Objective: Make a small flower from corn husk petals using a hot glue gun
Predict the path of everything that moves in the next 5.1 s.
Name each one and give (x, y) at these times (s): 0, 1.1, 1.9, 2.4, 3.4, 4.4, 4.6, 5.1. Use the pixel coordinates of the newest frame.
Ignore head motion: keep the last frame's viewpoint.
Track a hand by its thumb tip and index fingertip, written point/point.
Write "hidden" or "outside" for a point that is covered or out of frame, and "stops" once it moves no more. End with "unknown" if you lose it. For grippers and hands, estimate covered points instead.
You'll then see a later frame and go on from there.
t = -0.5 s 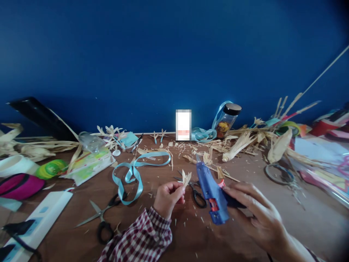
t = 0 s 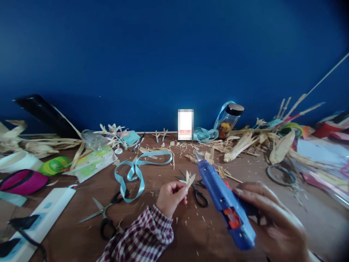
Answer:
blue hot glue gun: (226, 204) hidden (292, 187) (292, 187) (293, 188) (293, 181) stops
small corn husk flower: (189, 180) (185, 176) (183, 176) (184, 176) (185, 177) (186, 177) (187, 177) (192, 173)
left hand: (189, 187)/(188, 190) (186, 182)/(183, 183) (183, 184)/(181, 182) (184, 184)/(183, 183) (185, 185)/(183, 184) (187, 185)/(184, 184) (189, 185)/(185, 184) (192, 180)/(189, 181)

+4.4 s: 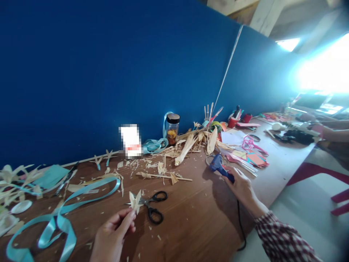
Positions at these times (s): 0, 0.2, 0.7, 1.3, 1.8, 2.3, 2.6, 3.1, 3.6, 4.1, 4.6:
blue hot glue gun: (219, 167) (217, 168) (208, 171) stops
small corn husk flower: (135, 202) (134, 201) (137, 195) (131, 199) (133, 200) (103, 194) (108, 195) (111, 194) (113, 194) (116, 195) (122, 196)
small black-handled scissors: (150, 205) (150, 205) (150, 205) (150, 205) (150, 205) (150, 205) (146, 207) (147, 195) (148, 191) stops
left hand: (135, 211)/(134, 211) (136, 211)/(134, 210) (137, 204)/(136, 206) (132, 206)/(134, 206) (132, 209)/(132, 211) (105, 203)/(104, 201) (112, 203)/(111, 202) (115, 203)/(115, 202) (116, 204)/(115, 204) (118, 204)/(118, 203) (123, 205)/(124, 205)
right hand: (225, 176)/(224, 168) (222, 177)/(222, 169) (204, 175)/(202, 168) (134, 200)/(132, 202) (152, 178)/(152, 181) (155, 183)/(152, 172) (155, 207)/(154, 204) (156, 200)/(156, 199) (165, 178)/(163, 180) (137, 211)/(137, 210) (143, 207)/(140, 210)

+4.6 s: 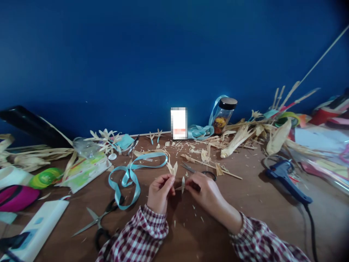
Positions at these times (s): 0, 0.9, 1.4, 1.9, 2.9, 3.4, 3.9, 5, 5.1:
small corn husk flower: (173, 170) (182, 176) stops
left hand: (174, 178)/(173, 178) (184, 183)/(181, 183) (184, 184)/(182, 184) (186, 185)/(184, 185) (186, 186)/(185, 186) (186, 186)/(186, 186) (186, 186)/(185, 187) (184, 185)/(183, 185) (184, 185)/(183, 184)
right hand: (189, 186)/(187, 187) (188, 181)/(189, 179) stops

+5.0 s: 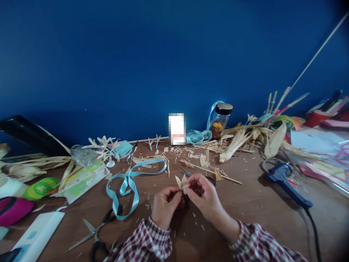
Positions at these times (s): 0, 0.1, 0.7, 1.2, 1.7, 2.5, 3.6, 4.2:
right hand: (186, 188)/(188, 184) (186, 188)/(188, 184) (187, 186)/(187, 187) (187, 185)/(187, 182) (188, 184)/(189, 178) (189, 189)/(184, 186) (185, 194)/(178, 188) (186, 189)/(186, 186)

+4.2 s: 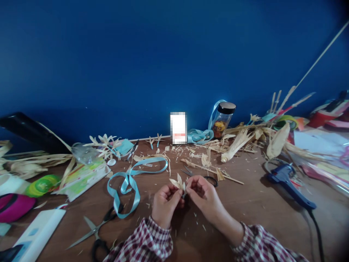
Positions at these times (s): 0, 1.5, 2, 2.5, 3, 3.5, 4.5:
right hand: (188, 188)/(187, 185) (189, 185)/(192, 181) (188, 187)/(190, 181) (189, 188)/(191, 179) (189, 188)/(192, 177) (189, 188)/(191, 176) (188, 190)/(189, 179)

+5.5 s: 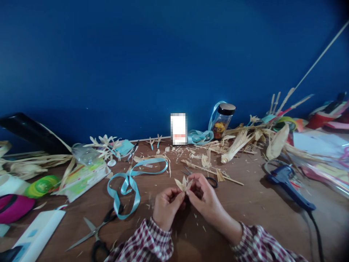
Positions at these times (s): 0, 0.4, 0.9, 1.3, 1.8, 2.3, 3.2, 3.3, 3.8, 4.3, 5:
corn husk petal piece: (189, 186) (188, 185) (188, 186) (188, 186) (188, 186) (187, 185) (186, 185) (186, 185) (186, 187) (184, 190) (184, 194)
left hand: (186, 192)/(184, 194) (185, 192)/(184, 194) (185, 192)/(184, 192) (185, 192)/(184, 193) (185, 191)/(184, 193) (187, 193)/(184, 193) (185, 192)/(183, 193) (185, 192)/(182, 192) (185, 192)/(182, 193) (180, 188)/(179, 190) (182, 189)/(180, 189)
right hand: (188, 190)/(189, 180) (188, 190)/(188, 181) (189, 189)/(192, 181) (190, 189)/(193, 180) (189, 190)/(193, 182) (189, 189)/(193, 181) (187, 189)/(184, 192) (187, 189)/(185, 193) (187, 190)/(185, 194) (189, 190)/(190, 195) (188, 194)/(181, 187)

